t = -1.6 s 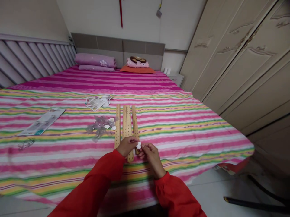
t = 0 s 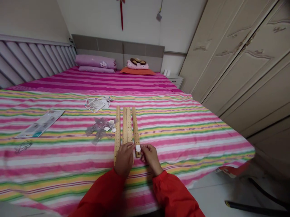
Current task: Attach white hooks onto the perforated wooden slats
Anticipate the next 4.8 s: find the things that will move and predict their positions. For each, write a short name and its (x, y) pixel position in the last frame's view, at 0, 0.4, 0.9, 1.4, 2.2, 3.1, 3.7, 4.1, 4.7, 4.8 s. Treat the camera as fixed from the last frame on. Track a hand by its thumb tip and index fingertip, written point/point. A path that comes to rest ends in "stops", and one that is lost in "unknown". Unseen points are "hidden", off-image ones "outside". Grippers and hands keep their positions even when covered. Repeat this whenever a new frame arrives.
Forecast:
white adhesive hook: hidden hidden hidden hidden hidden hidden hidden (111, 126) (124, 140) (130, 145)
left hand: (131, 152)/(137, 145) (133, 155)/(139, 147) (135, 155)/(139, 148) (131, 147)/(135, 139) (134, 146)/(139, 139) (136, 147)/(141, 141) (111, 131)/(111, 132) (108, 131)/(111, 131) (128, 143)/(128, 141) (133, 149)/(133, 147)
right hand: (141, 144)/(143, 150) (139, 144)/(142, 149) (139, 144)/(142, 149) (140, 155)/(141, 155) (140, 157)/(139, 156) (142, 158)/(142, 158) (149, 157)/(147, 160) (150, 155)/(148, 160) (140, 153)/(140, 151) (137, 155)/(138, 146)

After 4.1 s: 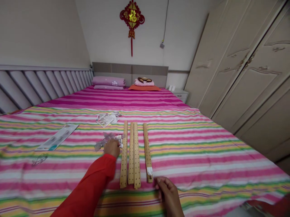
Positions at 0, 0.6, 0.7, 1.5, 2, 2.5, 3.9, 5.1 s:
white adhesive hook: (119, 142) (132, 158) (138, 163) (148, 175) (148, 173) (150, 160) stops
left hand: (116, 146)/(119, 147) (137, 162)/(135, 159) (141, 168)/(141, 166) (151, 182)/(147, 184) (154, 182)/(152, 186) (150, 160)/(148, 157) (142, 166)/(150, 159) (136, 155)/(139, 149)
right hand: (158, 177)/(157, 182) (148, 174)/(148, 171) (146, 175)/(147, 166) (152, 173)/(151, 171) (152, 171)/(152, 168) (151, 158)/(151, 156) (151, 157)/(151, 157) (154, 156)/(150, 153)

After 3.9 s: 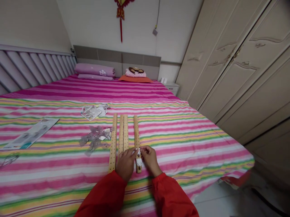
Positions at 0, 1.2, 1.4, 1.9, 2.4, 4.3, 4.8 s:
white adhesive hook: hidden hidden hidden (103, 138) (94, 134) (96, 130) (96, 132)
left hand: (131, 157)/(140, 150) (124, 148)/(128, 142) (107, 140)/(108, 138) (103, 139)/(103, 138) (97, 133)/(97, 134) (96, 129)/(95, 129) (94, 131)/(93, 126)

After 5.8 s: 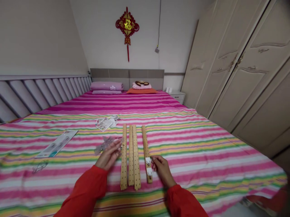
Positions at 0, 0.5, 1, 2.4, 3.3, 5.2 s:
white adhesive hook: (121, 144) (142, 164) (147, 160) (148, 150) (147, 152) (147, 153)
left hand: (119, 146)/(119, 141) (148, 168)/(148, 155) (146, 166)/(143, 154) (150, 148)/(147, 149) (146, 149)/(145, 150) (142, 158)/(148, 153)
right hand: (152, 157)/(151, 159) (149, 159)/(145, 162) (150, 161)/(150, 156) (150, 147)/(150, 147) (147, 150)/(148, 150) (147, 149)/(149, 151)

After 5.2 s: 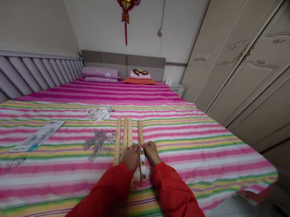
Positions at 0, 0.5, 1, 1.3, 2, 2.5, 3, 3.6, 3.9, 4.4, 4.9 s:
white adhesive hook: hidden hidden hidden (111, 140) (102, 143) (132, 156) (145, 150) (143, 137) stops
left hand: (136, 154)/(143, 148) (124, 142)/(128, 138) (113, 142)/(116, 139) (112, 140)/(113, 138) (106, 142)/(101, 142) (131, 148)/(132, 146) (139, 144)/(138, 143) (142, 138)/(139, 137) (141, 138)/(139, 136) (139, 138)/(139, 137) (140, 139)/(142, 138)
right hand: (142, 144)/(144, 146) (145, 140)/(147, 149) (146, 141)/(147, 149) (146, 140)/(147, 148) (146, 142)/(147, 148) (139, 144)/(136, 143) (142, 141)/(142, 143) (142, 135)/(143, 136) (142, 137)/(143, 137) stops

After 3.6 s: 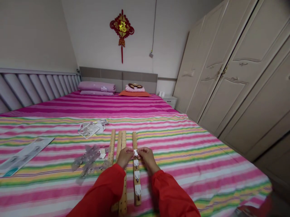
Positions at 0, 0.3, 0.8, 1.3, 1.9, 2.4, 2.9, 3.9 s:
white adhesive hook: (135, 153) (136, 152) (136, 152) (136, 153) (136, 155) (137, 165) stops
perforated wooden slat: (136, 162) (136, 162) (136, 162) (136, 162) (136, 162) (137, 162) (137, 174) (138, 176)
right hand: (136, 150)/(138, 150) (136, 151)/(137, 151) (136, 152)/(137, 151) (136, 152)/(137, 149) (135, 153)/(135, 152) (138, 150)/(137, 157) (139, 159)/(139, 169) (142, 159)/(141, 168)

